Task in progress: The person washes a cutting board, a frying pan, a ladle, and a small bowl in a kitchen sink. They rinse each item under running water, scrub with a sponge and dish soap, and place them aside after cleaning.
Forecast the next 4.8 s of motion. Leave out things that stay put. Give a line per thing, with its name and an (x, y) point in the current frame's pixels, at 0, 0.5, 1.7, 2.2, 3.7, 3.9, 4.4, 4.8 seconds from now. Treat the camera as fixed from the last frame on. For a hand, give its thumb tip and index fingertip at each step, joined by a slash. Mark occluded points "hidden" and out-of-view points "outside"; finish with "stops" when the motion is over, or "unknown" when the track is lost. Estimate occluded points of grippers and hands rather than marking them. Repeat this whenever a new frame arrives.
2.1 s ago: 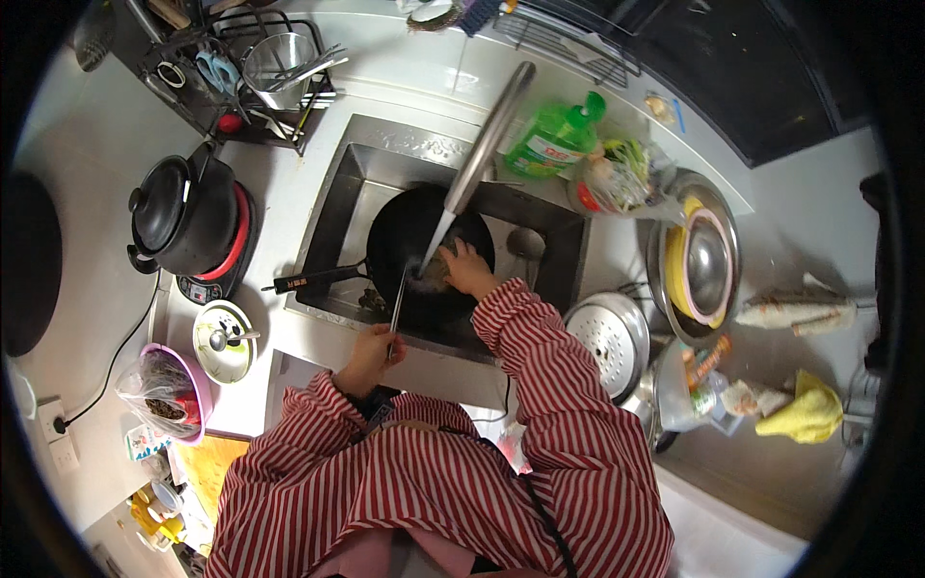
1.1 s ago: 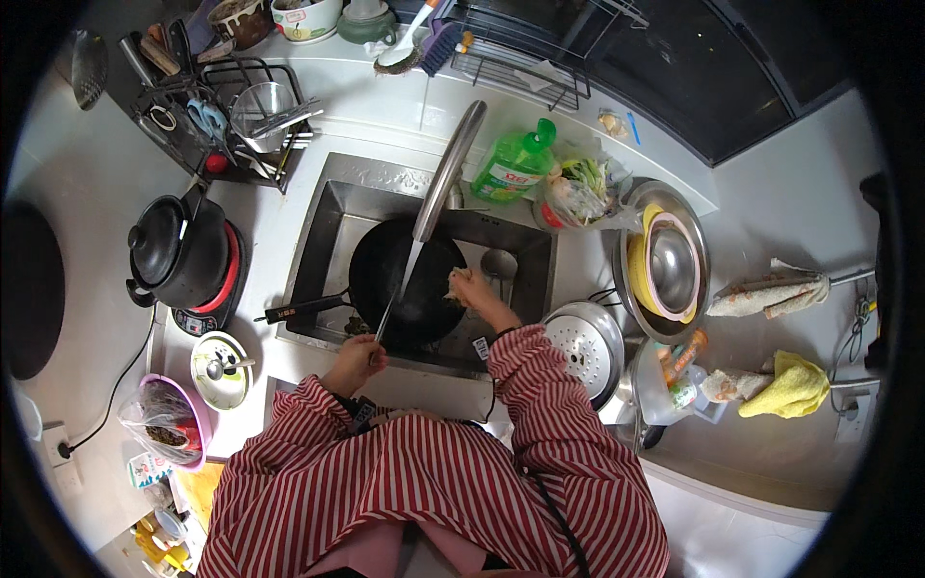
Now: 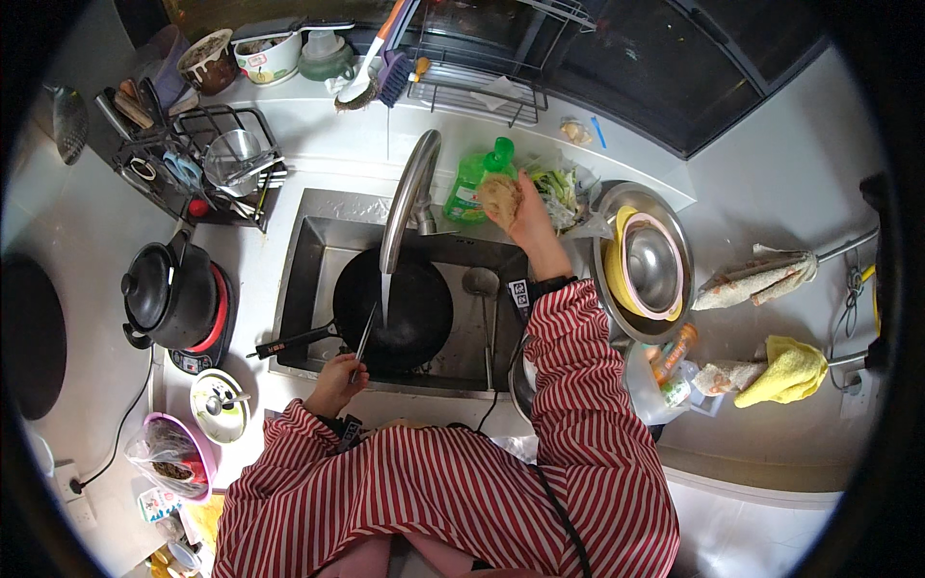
metal chopsticks: (364, 340) (366, 339) (391, 335) (402, 357) (394, 341) (378, 318) (380, 309) (360, 333)
tan sponge: (497, 197) (500, 182) (405, 343) (423, 305) (397, 312) (378, 329) (374, 330) (397, 317)
left hand: (356, 360)/(359, 355) (362, 362)/(363, 355) (388, 358)/(393, 364) (388, 394)/(388, 401) (391, 351)/(397, 368) (376, 347)/(388, 370) (378, 345)/(387, 360) (367, 363)/(377, 380)
right hand: (517, 173)/(496, 173) (510, 140)/(496, 158) (413, 321)/(407, 326) (425, 281)/(423, 292) (385, 292)/(386, 305) (370, 312)/(370, 324) (377, 318)/(368, 323) (405, 294)/(386, 301)

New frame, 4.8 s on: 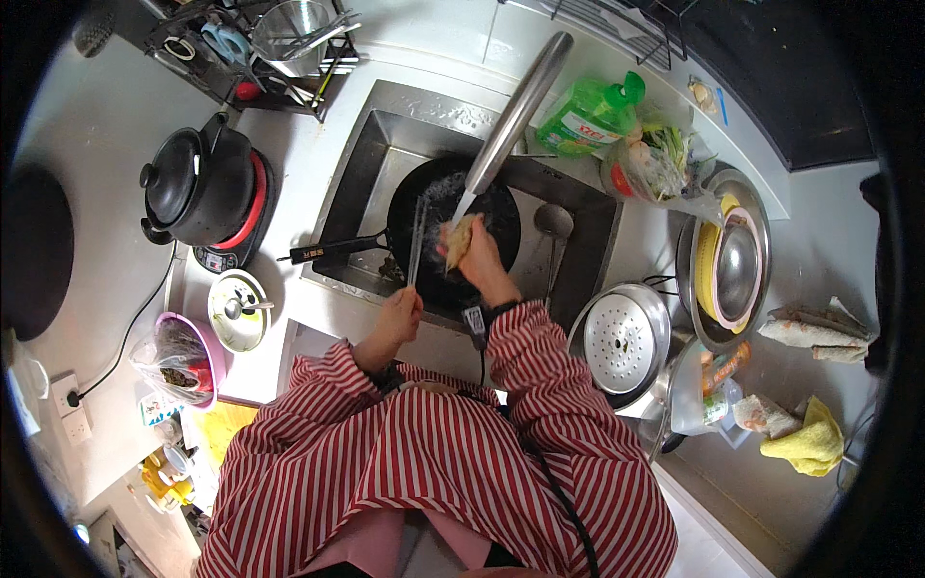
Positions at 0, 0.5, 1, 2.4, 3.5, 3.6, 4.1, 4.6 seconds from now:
metal chopsticks: (415, 251) (438, 266) (418, 274) (430, 218) (473, 244) (474, 244) (472, 259) (441, 248)
tan sponge: (458, 240) (442, 242) (463, 233) (527, 220) (528, 260) (513, 269) (485, 246) (497, 235)
black frying pan: (452, 227) (452, 227) (452, 227) (483, 236) (495, 237) stops
left hand: (415, 287)/(422, 309) (437, 275)/(441, 297) (407, 293)/(411, 311) (424, 242)/(414, 244) (461, 264)/(467, 279) (464, 269)/(469, 284) (467, 275)/(467, 296) (434, 281)/(435, 300)
right hand: (474, 216)/(450, 220) (436, 228)/(432, 236) (466, 209)/(459, 216) (523, 218)/(525, 218) (528, 258)/(540, 227) (514, 259)/(519, 240) (475, 230)/(469, 241) (514, 218)/(491, 217)

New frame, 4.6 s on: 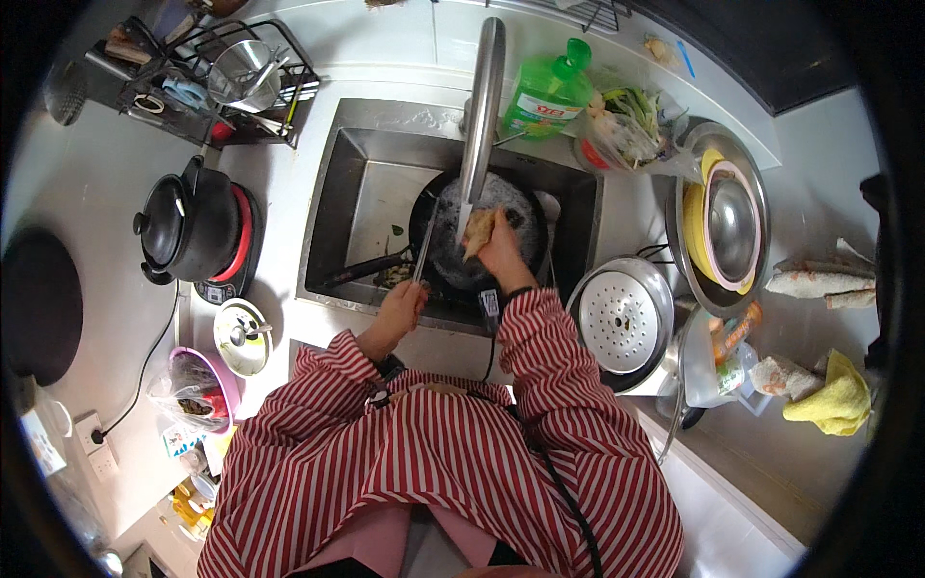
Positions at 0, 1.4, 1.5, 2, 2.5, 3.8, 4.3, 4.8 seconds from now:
metal chopsticks: (423, 251) (453, 225) (435, 204) (456, 250) (452, 241) (434, 253) stops
tan sponge: (478, 230) (466, 251) (469, 251) (450, 237) (454, 239) (483, 208) (480, 225) (478, 237)
left hand: (420, 284)/(424, 303) (426, 164)/(442, 189) (421, 160)/(437, 183) (442, 184)/(451, 200) (451, 251)/(455, 276) (429, 271)/(439, 284) (424, 281)/(431, 288) (427, 267)/(434, 274)
right hand: (494, 210)/(472, 213) (455, 231)/(450, 246) (455, 236)/(454, 251) (443, 223)/(440, 232) (447, 235)/(445, 242) (446, 213)/(445, 219) (481, 213)/(488, 197) (457, 233)/(458, 232)

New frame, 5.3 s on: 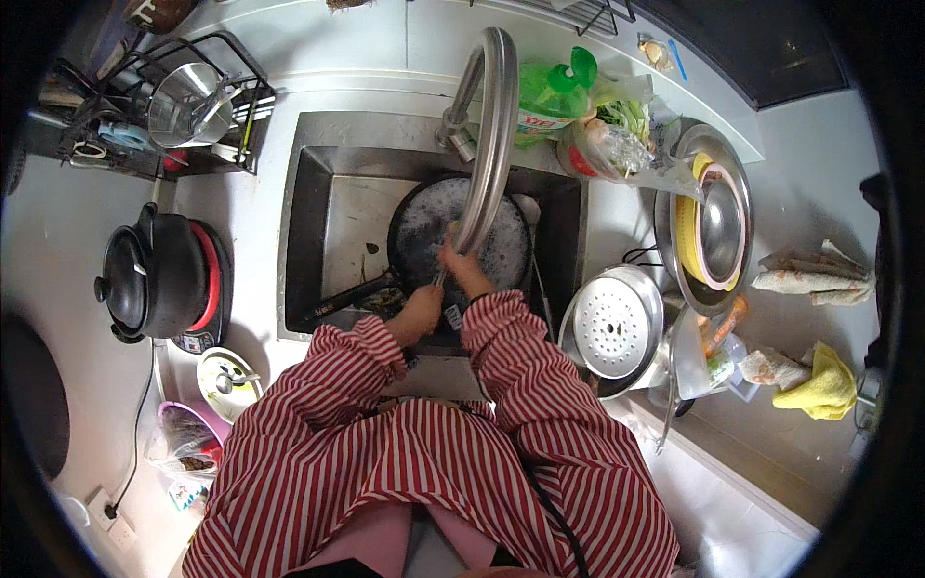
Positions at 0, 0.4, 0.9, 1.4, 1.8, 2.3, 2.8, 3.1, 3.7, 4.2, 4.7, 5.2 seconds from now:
metal chopsticks: (439, 275) (419, 266) (420, 257) (418, 276) (413, 271) (414, 271) (414, 271) (424, 253) (429, 276) (440, 281) (465, 269) (281, 341)
tan sponge: (451, 243) (455, 235) (429, 263) (428, 260) (427, 258) (426, 255) (435, 257) (440, 258) (482, 230) (491, 235) stops
left hand: (440, 288)/(446, 306) (415, 286)/(418, 301) (417, 271)/(426, 284) (414, 294)/(417, 309) (409, 289)/(416, 303) (441, 287)/(439, 298) (413, 290)/(418, 298) (418, 271)/(425, 285) (413, 300)/(403, 313) (402, 281)/(401, 259) (415, 309)/(408, 295) (299, 347)/(292, 344)
right hand: (444, 237)/(449, 237) (457, 244)/(468, 222) (438, 254)/(427, 256) (447, 225)/(451, 221) (446, 261)/(448, 243) (438, 237)/(432, 241) (448, 252)/(457, 242) (445, 250)/(442, 257) (472, 229)/(483, 220) (466, 292)/(470, 290) (485, 291)/(491, 293) (359, 319)/(341, 305)

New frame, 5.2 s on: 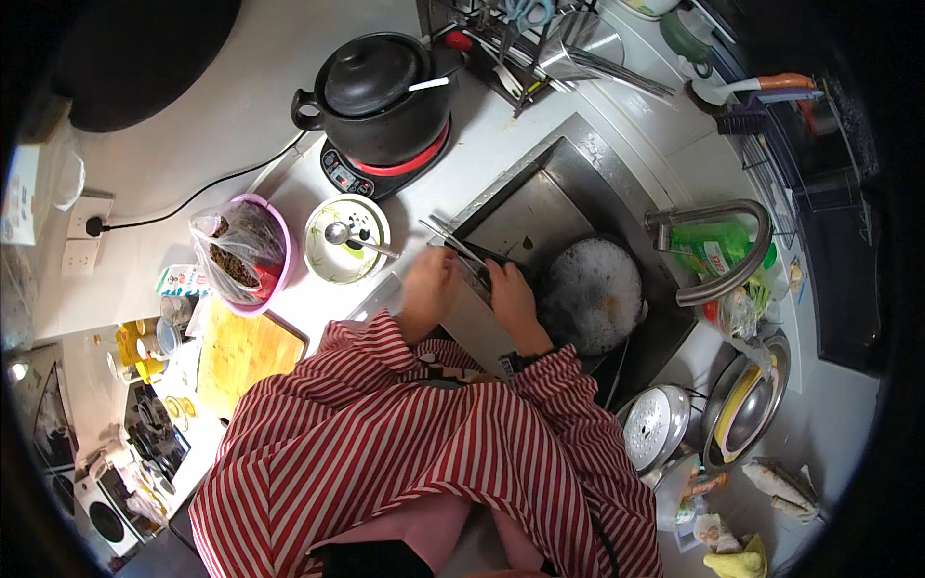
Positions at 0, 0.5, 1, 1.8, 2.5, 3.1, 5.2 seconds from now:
metal chopsticks: (457, 247) (433, 224) stops
tan sponge: (611, 305) (611, 305) (581, 296) (554, 302) (560, 300) (568, 305) (554, 296)
metal spoon: (358, 241) (355, 241) (469, 232) hidden hidden hidden hidden
left hand: (452, 263)/(446, 256) (365, 241)/(345, 237) (456, 258)/(456, 252) (521, 294)/(515, 296) (543, 291)/(541, 290) (544, 285)/(542, 284) (543, 282)/(540, 280)
right hand: (499, 284)/(494, 262) (462, 258)/(467, 250) (576, 291)/(587, 279) (551, 296)/(552, 295) (561, 303)/(564, 293) (570, 302)/(570, 298) (551, 302)/(550, 301)

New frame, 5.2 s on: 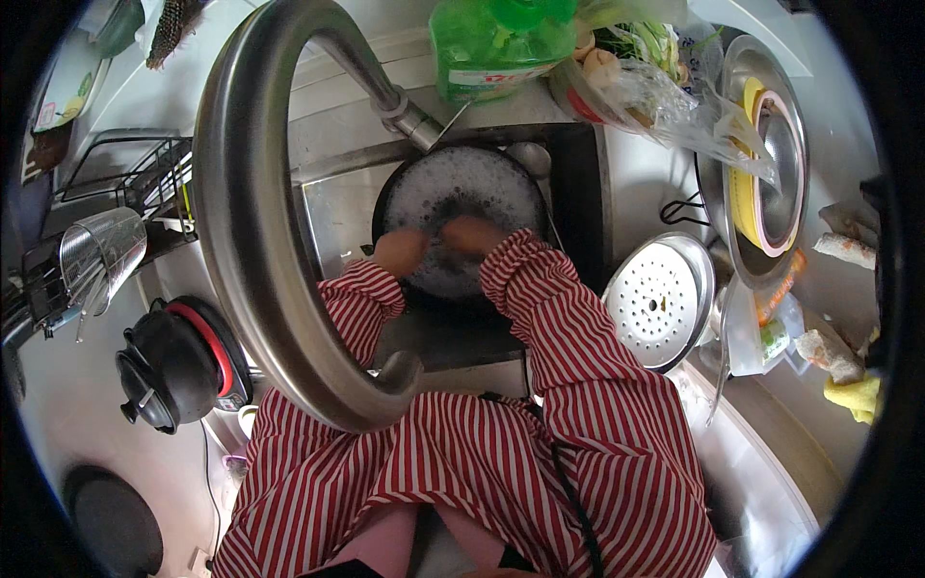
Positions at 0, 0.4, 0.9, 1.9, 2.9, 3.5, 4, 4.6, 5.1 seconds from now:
tan sponge: (449, 236) (455, 244) (456, 231) (456, 285) (467, 233) hidden hidden hidden hidden
metal spoon: hidden hidden hidden (446, 243) hidden (417, 243) (309, 329) (299, 350) (296, 338)
left hand: (417, 254)/(416, 251) (420, 241)/(413, 246) (440, 248)/(435, 259) (431, 210)/(437, 218) (435, 257)/(434, 251) (401, 246)/(403, 234) (345, 337)/(333, 320) (325, 354)/(301, 346) (340, 376)/(321, 364)
right hand: (450, 248)/(452, 244) (451, 236)/(451, 238) (452, 227)/(454, 227) (459, 279)/(466, 282) (456, 223)/(460, 223) (435, 249)/(435, 244) (352, 338)/(342, 331) (302, 354)/(291, 352) (287, 391)/(281, 373)

